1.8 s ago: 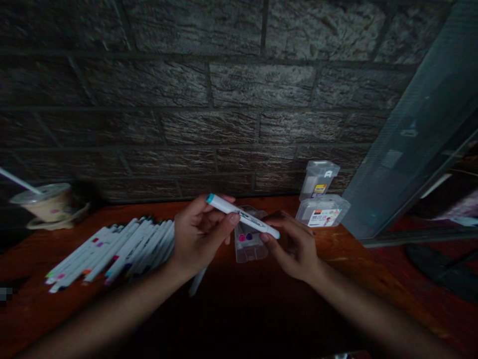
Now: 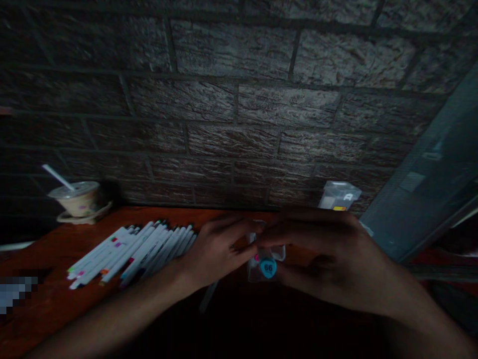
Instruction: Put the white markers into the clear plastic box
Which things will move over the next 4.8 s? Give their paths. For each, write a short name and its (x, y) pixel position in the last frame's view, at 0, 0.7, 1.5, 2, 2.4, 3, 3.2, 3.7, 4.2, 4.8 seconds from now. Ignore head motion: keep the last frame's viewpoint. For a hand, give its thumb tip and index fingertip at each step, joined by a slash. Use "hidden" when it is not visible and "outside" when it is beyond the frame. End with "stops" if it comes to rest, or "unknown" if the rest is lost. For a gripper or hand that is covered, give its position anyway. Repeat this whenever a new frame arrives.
white marker with teal ends: (263, 255) (264, 259) (280, 233) (281, 221) (286, 244) (284, 243) (283, 243) (296, 252) (325, 267) (285, 258)
left hand: (258, 237)/(259, 240) (263, 240)/(263, 241) (263, 242)/(264, 238) (256, 232)/(268, 218) (262, 240)/(267, 232) (262, 240)/(265, 237) (263, 239)/(266, 235) (266, 248)/(274, 241) (267, 255)/(280, 232) (254, 230)/(265, 227)
right hand: (268, 264)/(252, 256) (267, 265)/(251, 258) (290, 242)/(288, 234) (298, 225)/(297, 214) (324, 268)/(304, 255) (327, 266)/(299, 252) (331, 261)/(298, 252) (338, 269)/(307, 258) (375, 300)/(358, 286) (299, 279)/(285, 264)

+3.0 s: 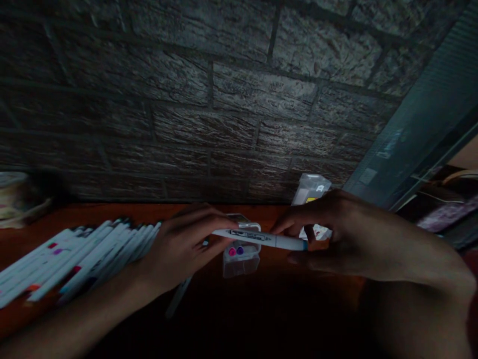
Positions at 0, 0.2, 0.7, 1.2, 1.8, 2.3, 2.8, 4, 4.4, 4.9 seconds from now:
white marker with teal ends: (257, 237) (256, 237) (268, 246) (296, 260) (259, 252) (247, 251) (244, 248) stops
left hand: (234, 235)/(238, 232) (236, 235)/(240, 230) (238, 244)/(247, 236) (241, 251)/(254, 225) (229, 225)/(241, 221) (232, 229)/(243, 226) (232, 229)/(241, 225) (221, 215)/(231, 210) (186, 227)/(195, 227) (178, 252)/(168, 260)
right hand: (299, 258)/(271, 246) (302, 253)/(271, 246) (308, 261)/(279, 252) (341, 288)/(327, 277) (273, 271)/(260, 258) (255, 265)/(243, 253) (246, 266)/(246, 252) (269, 249)/(257, 248) (223, 273)/(213, 284) (198, 329)/(188, 336)

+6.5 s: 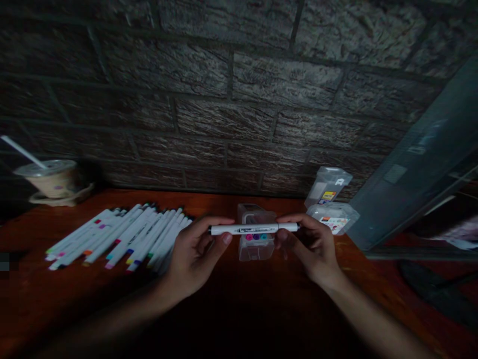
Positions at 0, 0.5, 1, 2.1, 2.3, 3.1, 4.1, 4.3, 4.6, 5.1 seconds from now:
white marker with black ends: (254, 229) (251, 237) (252, 237) (251, 241) (251, 238) (249, 240) (249, 242) (249, 240) (252, 241) (247, 240)
left hand: (229, 232)/(234, 224) (230, 236)/(229, 231) (225, 231)/(229, 234) (228, 241)/(228, 240) (227, 239)/(229, 236) (229, 237)/(226, 236) (231, 241)/(225, 239) (230, 238)/(225, 237) (224, 235)/(226, 237) (218, 237)/(226, 237)
right hand: (277, 233)/(276, 225) (269, 243)/(272, 234) (275, 237)/(275, 232) (274, 240)/(273, 235) (277, 235)/(273, 231) (271, 242)/(270, 235) (266, 253)/(269, 238) (269, 248)/(270, 236) (277, 239)/(271, 235) (279, 234)/(271, 232)

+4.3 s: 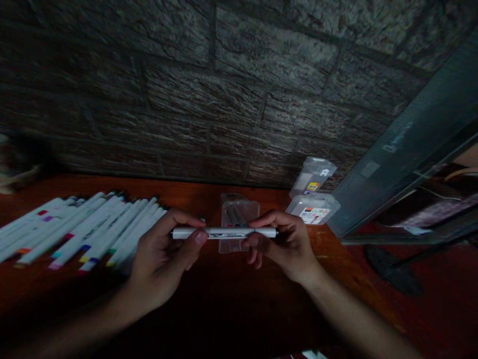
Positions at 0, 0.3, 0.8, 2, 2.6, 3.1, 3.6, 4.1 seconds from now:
left hand: (205, 230)/(200, 229) (197, 227)/(200, 230) (189, 229)/(200, 229) (191, 226)/(198, 231) (200, 230)/(199, 230) (204, 229)/(201, 230) (191, 224)/(199, 231) (199, 227)/(200, 230)
right hand: (248, 241)/(250, 228) (257, 231)/(250, 227) (260, 226)/(251, 223) (254, 232)/(249, 226) (251, 231)/(248, 226) (247, 237)/(250, 229) (256, 227)/(248, 227) (247, 235)/(247, 226)

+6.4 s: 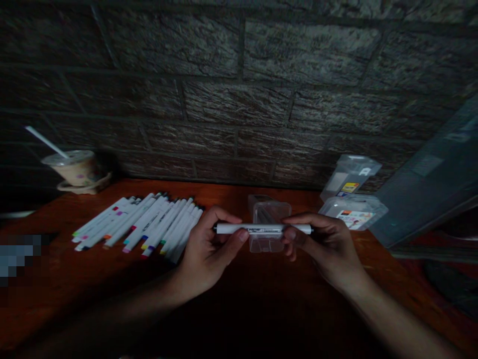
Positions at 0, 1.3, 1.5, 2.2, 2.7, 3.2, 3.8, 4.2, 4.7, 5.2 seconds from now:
white marker with black ends: (263, 229) (261, 218) (261, 217) (260, 218) (263, 219) (267, 219) (265, 226) (265, 227) (266, 222) (262, 220)
left hand: (244, 230)/(236, 226) (233, 209)/(239, 212) (229, 207)/(238, 210) (224, 209)/(236, 208) (223, 215)/(241, 209) (234, 212)/(242, 209) (246, 227)/(246, 221) (246, 225)/(245, 221) (237, 218)/(241, 217) (228, 210)/(238, 211)
right hand: (286, 232)/(284, 223) (302, 216)/(291, 217) (306, 213)/(290, 214) (311, 212)/(290, 210) (311, 210)/(291, 208) (312, 209)/(293, 214) (287, 227)/(289, 222) (290, 228)/(288, 223) (297, 222)/(290, 220) (309, 216)/(289, 208)

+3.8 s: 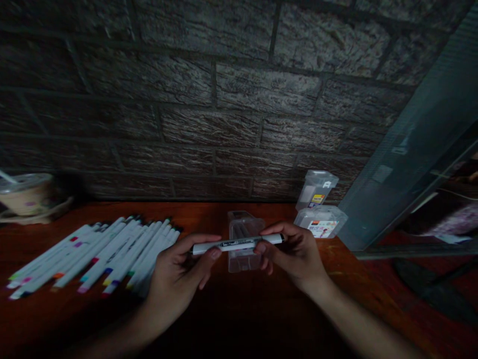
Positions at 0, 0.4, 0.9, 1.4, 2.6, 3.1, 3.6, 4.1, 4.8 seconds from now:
left hand: (219, 247)/(220, 241) (218, 246)/(219, 241) (209, 240)/(214, 237) (198, 233)/(210, 232) (210, 241)/(216, 233) (221, 251)/(220, 242) (217, 246)/(219, 240) (204, 236)/(212, 232) (194, 233)/(210, 229)
right hand: (256, 244)/(259, 239) (258, 244)/(258, 239) (264, 238)/(259, 236) (273, 232)/(257, 225) (265, 235)/(259, 231) (256, 245)/(261, 239) (254, 247)/(259, 241) (266, 232)/(262, 239) (276, 226)/(259, 232)

